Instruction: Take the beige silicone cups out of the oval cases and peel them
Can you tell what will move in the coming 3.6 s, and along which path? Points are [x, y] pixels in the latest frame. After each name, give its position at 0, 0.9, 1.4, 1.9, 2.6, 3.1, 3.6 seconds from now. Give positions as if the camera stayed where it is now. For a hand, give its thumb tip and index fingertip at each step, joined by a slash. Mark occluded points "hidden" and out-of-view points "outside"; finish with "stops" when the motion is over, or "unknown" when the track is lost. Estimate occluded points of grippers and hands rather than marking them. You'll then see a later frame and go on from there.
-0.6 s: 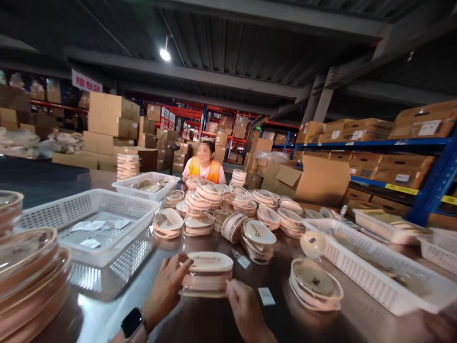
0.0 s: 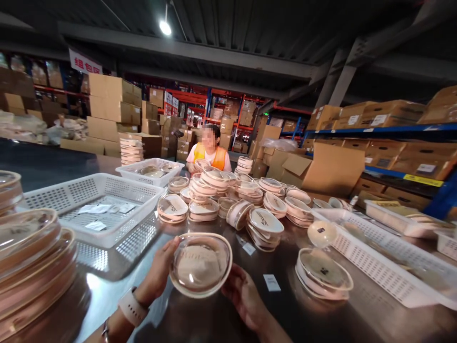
oval pink case with clear lid: [201, 264] [189, 248] [172, 236] stops
pair of beige silicone cups: [200, 266] [229, 259] [213, 274] [200, 278] [205, 288] [229, 249] [227, 257]
left hand: [183, 238]/[192, 242] [166, 228]/[174, 229] [197, 274]/[207, 252] [203, 257]/[198, 267] [204, 264]/[206, 267] [175, 244]/[178, 238] [175, 245]/[175, 244]
right hand: [231, 274]/[227, 268] [237, 260]/[240, 267] [230, 267]/[228, 267] [224, 273]/[220, 269] [225, 275]/[225, 286] [243, 266]/[245, 262] [233, 272]/[230, 274]

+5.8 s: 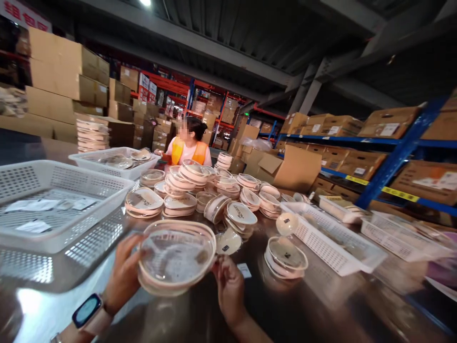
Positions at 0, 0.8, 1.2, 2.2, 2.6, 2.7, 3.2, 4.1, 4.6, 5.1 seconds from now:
oval pink case with clear lid: [177, 255] [194, 283] [165, 238] [140, 236] stops
pair of beige silicone cups: [227, 243] [227, 243] [227, 243] [176, 284] [171, 295] [173, 295] [183, 293] [186, 290] [181, 283] [184, 282]
small clear sachet: hidden hidden [222, 247] [149, 275] [109, 290] stops
left hand: [147, 254]/[147, 251] [159, 288]/[161, 309] [134, 246]/[136, 249] [179, 259]/[192, 275] [178, 262]/[178, 280] unknown

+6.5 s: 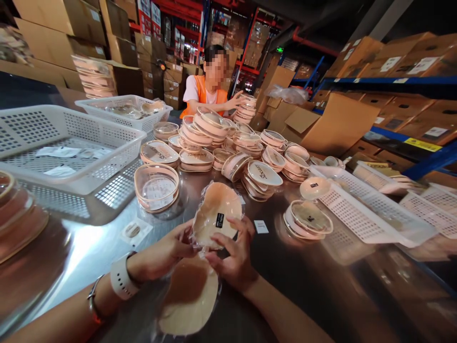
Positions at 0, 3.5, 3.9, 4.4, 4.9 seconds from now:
pair of beige silicone cups: [204, 253] [195, 266] [189, 243] [207, 222] [217, 218]
oval pink case with printed logo: hidden [247, 233] [249, 199] [262, 210] [262, 210]
left hand: [205, 254]/[216, 226] [207, 230]/[209, 218] [192, 209]/[189, 204] [207, 232]/[206, 214] unknown
right hand: [208, 248]/[212, 239] [201, 247]/[200, 222] [218, 230]/[207, 215] [228, 225]/[218, 221] [212, 236]/[208, 224]

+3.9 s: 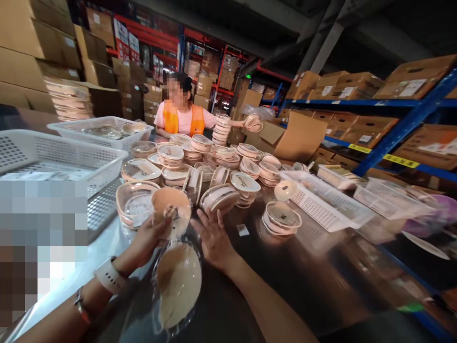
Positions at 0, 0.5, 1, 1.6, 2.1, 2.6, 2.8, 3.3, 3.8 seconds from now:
oval pink case with clear lid: [136, 203] [136, 203] [136, 203] [136, 203] [133, 204] [155, 193] [153, 194] [169, 207] [163, 243]
pair of beige silicone cups: [175, 250] [191, 228] [199, 223] [196, 227] [202, 226] [207, 235] [205, 236] [198, 237] [204, 225]
left hand: [176, 217]/[173, 214] [191, 236]/[189, 221] unknown
right hand: [202, 236]/[191, 222] [209, 227]/[201, 226] [195, 238]/[192, 231] [198, 238]/[200, 215] [215, 231]/[202, 223] [204, 228]/[207, 217] [207, 231]/[210, 219] [204, 237]/[202, 214] [210, 235]/[214, 216]

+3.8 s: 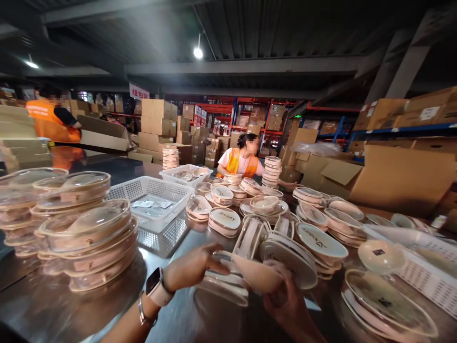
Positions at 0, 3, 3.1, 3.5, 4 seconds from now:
oval pink case with clear lid: [224, 276] [256, 275] [236, 260] [93, 197] [80, 209]
pair of beige silicone cups: [257, 273] [259, 273] [240, 257] [97, 193] [82, 205]
left hand: [207, 267]/[232, 276] [232, 281]/[246, 279] [213, 266]/[225, 265] [49, 210]/[83, 189] [164, 246]/[185, 224]
right hand: [264, 289]/[267, 266] [239, 321]/[235, 331] [223, 336]/[227, 341] outside outside

